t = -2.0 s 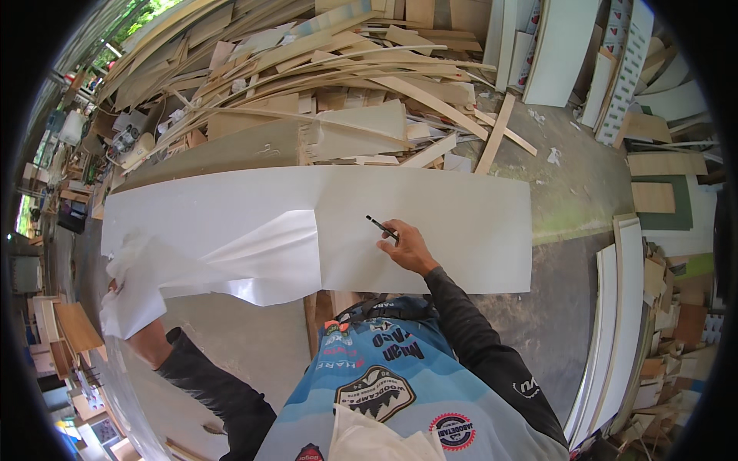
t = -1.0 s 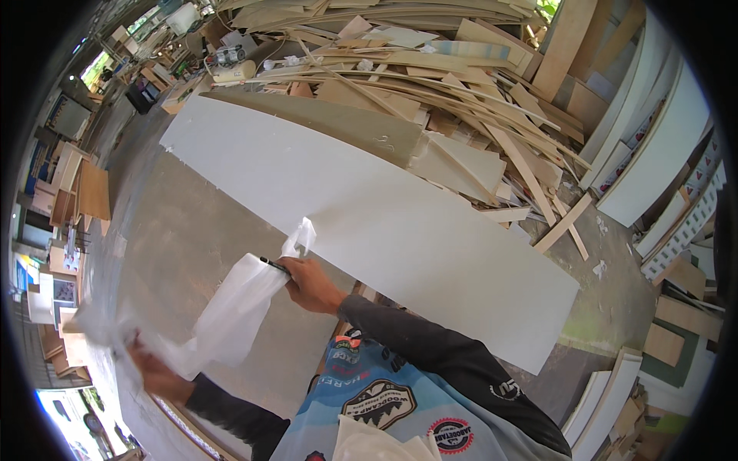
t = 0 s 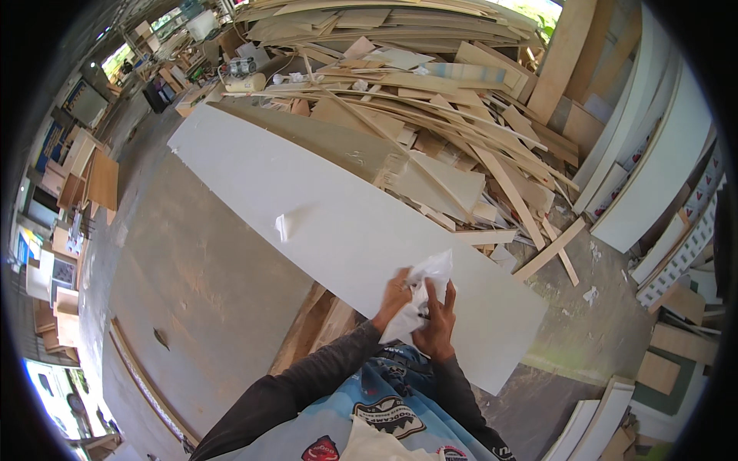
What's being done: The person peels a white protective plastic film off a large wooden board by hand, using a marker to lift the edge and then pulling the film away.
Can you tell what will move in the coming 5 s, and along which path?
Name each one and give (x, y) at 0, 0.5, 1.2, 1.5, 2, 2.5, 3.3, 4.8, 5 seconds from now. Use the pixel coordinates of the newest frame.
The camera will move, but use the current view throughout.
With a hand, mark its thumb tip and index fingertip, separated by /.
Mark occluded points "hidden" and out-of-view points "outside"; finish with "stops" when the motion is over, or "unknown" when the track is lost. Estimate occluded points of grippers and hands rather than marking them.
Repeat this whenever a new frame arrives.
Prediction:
black marker pen: (424, 312) (487, 305) (425, 283) (417, 277) (431, 264) (424, 274) (405, 277) (389, 273) (392, 274)
large white plastic film sheet: (420, 295) (469, 304) (422, 270) (403, 290) (414, 136) hidden hidden hidden hidden
small translucent film scrap: (283, 226) (283, 226) (283, 226) (283, 226) (285, 227) (254, 204) (265, 215) (274, 212) (274, 212)
left hand: (416, 288)/(422, 275) (477, 343)/(479, 302) (401, 254)/(425, 252) (374, 258)/(386, 260) (291, 233)/(289, 232) (262, 207)/(260, 204) (266, 215)/(263, 216) (291, 248)/(289, 248) (305, 270)/(300, 269)
right hand: (414, 312)/(430, 284) (469, 314)/(463, 301) (415, 287)/(423, 264) (397, 289)/(415, 287) (414, 265)/(424, 255) (411, 273)/(415, 271) (396, 278)/(399, 277) (381, 277)/(385, 275) (384, 278)/(388, 276)

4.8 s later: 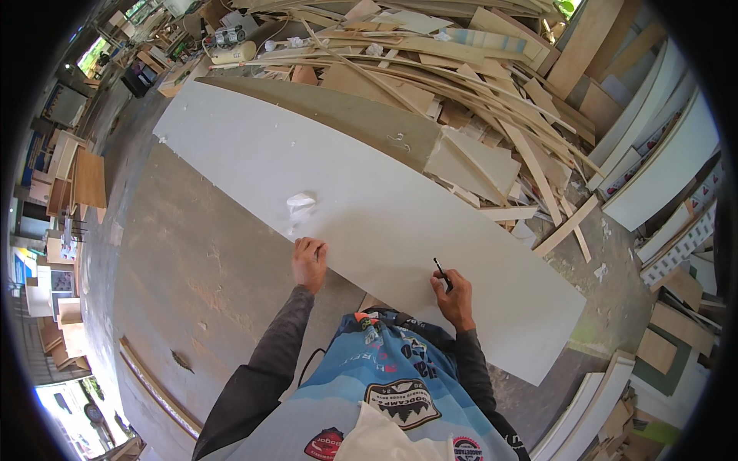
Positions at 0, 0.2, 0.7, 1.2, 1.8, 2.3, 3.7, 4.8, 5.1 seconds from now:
black marker pen: (443, 274) (445, 275) (447, 277) (451, 277) (468, 268) (478, 287) (475, 285) stops
long white plastic film strip: hidden hidden hidden hidden hidden hidden hidden (369, 188) (339, 173)
small translucent film scrap: (301, 207) (301, 207) (300, 214) (285, 181) (353, 189) (301, 193) stops
left hand: (326, 249)/(323, 248) (345, 273)/(339, 272) (303, 224)/(304, 213) (285, 185)/(285, 183) (365, 204)/(376, 191) (442, 244)/(446, 239) (431, 226)/(432, 224) (371, 198)/(370, 188) (325, 159)/(322, 153)
right hand: (435, 279)/(437, 276) (437, 280)/(440, 277) (439, 281)/(441, 279) (442, 281)/(444, 279) (461, 270)/(463, 266) (467, 287)/(468, 284) stops

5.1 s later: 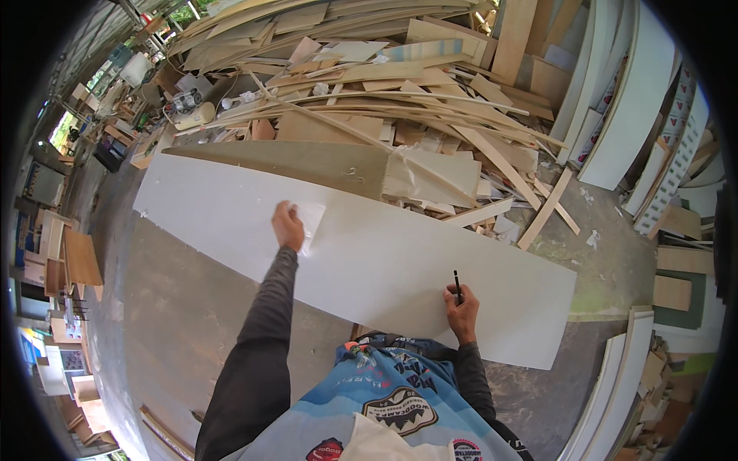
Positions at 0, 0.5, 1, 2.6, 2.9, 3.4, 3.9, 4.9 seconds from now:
black marker pen: (458, 287) (458, 286) (461, 286) (448, 277) (452, 271) (461, 259) (387, 302) (442, 268)
long white plastic film strip: (308, 217) (237, 191) (180, 181) hidden (305, 292) (401, 270) (385, 285) (407, 295)
left hand: (292, 206)/(288, 202) (198, 169)/(192, 167) (126, 160)/(115, 165) unknown
right hand: (448, 291)/(450, 289) (448, 290)/(450, 289) (449, 291)/(451, 290) (436, 285)/(443, 271) (413, 275)/(391, 249) (447, 255)/(447, 247) (388, 322)/(388, 296) (425, 280)/(442, 259)

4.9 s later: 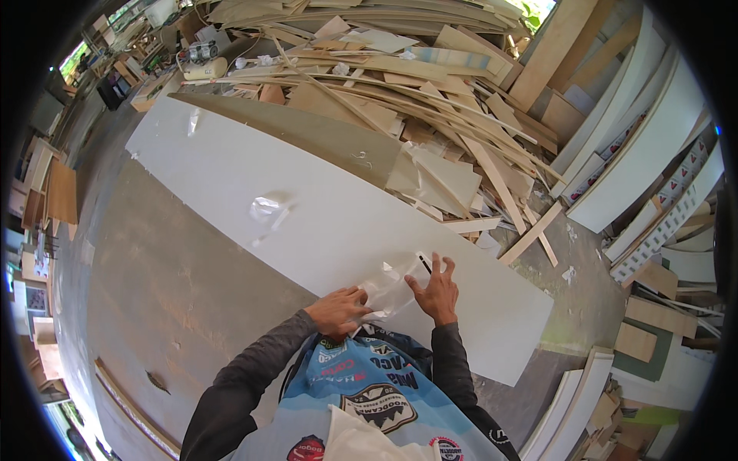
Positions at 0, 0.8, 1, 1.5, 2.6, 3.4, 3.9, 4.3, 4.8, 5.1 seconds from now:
black marker pen: (429, 269) (393, 279) (402, 269) (404, 296) (412, 279) (421, 258) (426, 245) (452, 263) (444, 272) (444, 281)
long white plastic film strip: (390, 288) (364, 270) (366, 265) (362, 259) hidden (431, 158) (442, 107) stops
small translucent film scrap: (270, 211) (270, 211) (270, 211) (270, 211) (270, 211) (275, 216) (272, 214) (280, 211) (245, 155) (273, 204)
left hand: (356, 327)/(373, 311) (368, 282)/(371, 263) (359, 271)/(380, 254) (353, 225)/(363, 243) (364, 244)/(366, 248) (272, 210)/(272, 209) (266, 202)/(265, 204) (276, 215)/(278, 212) (247, 139)/(245, 132) (270, 211)/(270, 202)
right hand: (411, 277)/(431, 260) (376, 286)/(380, 260) (389, 274)/(389, 255) (384, 284)/(393, 259) (403, 295)/(406, 279) (438, 174)/(443, 158) (422, 243)/(426, 232) (444, 259)/(448, 252) (436, 268)/(438, 264) (437, 277)/(437, 275)

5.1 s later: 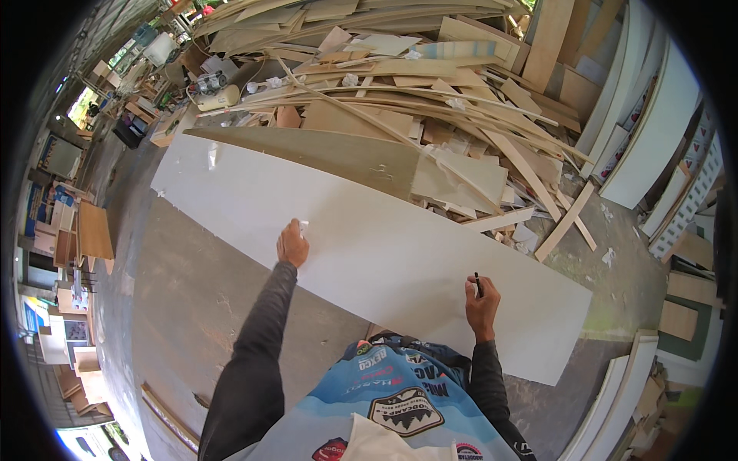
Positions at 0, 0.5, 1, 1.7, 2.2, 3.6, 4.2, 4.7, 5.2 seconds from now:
black marker pen: (479, 285) (471, 285) (474, 288) (478, 290) (476, 287) (400, 179) (425, 152) (417, 148) (437, 228)
small translucent film scrap: (302, 227) (314, 233) (316, 232) (310, 228) (409, 270) (382, 191) (395, 129) (371, 119) hidden
narrow clear film strip: hidden hidden hidden hidden (290, 265) (283, 257) (290, 255) (291, 268) (280, 278)
left hand: (300, 233)/(299, 224) (316, 239)/(306, 229) (316, 239)/(307, 229) (311, 232)/(306, 227) (405, 270)/(403, 266) (299, 276)/(293, 267) (302, 273)/(300, 271) (306, 284)/(303, 286) (287, 276)/(284, 273)
right hand: (471, 282)/(471, 279) (461, 285)/(462, 283) (464, 287)/(465, 285) (468, 288)/(468, 286) (468, 289)/(468, 287) (390, 170)/(389, 183) (414, 141)/(409, 144) (402, 136)/(396, 133) (429, 211)/(414, 224)

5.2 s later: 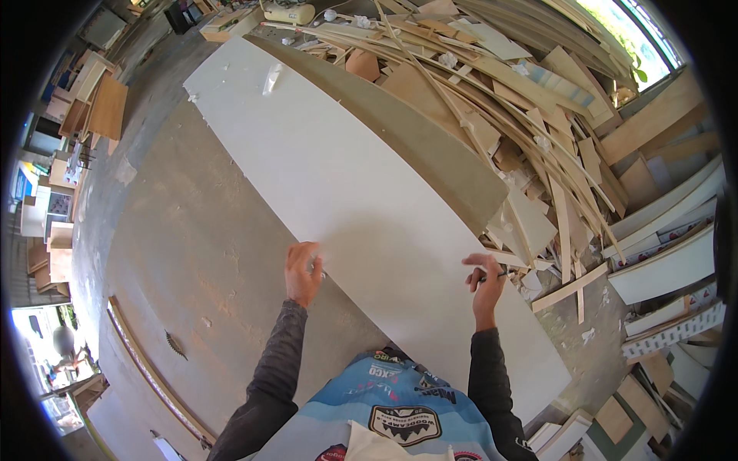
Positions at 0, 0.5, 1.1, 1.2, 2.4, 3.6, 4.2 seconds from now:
black marker pen: (492, 277) (479, 322) (473, 327) (473, 327) (473, 320) stops
narrow clear film strip: (316, 265) (332, 256) (331, 252) (330, 253) (329, 245) (325, 218) (231, 108)
left hand: (317, 255)/(315, 250) (337, 250)/(332, 247) (335, 245)/(331, 242) (335, 244)/(330, 241) (330, 236)/(325, 233) (315, 218)/(312, 214) (194, 83)/(193, 83)
right hand: (493, 257)/(472, 260) (479, 305)/(458, 307) (488, 308)/(464, 306) (488, 309)/(465, 306) (482, 310)/(469, 305) stops

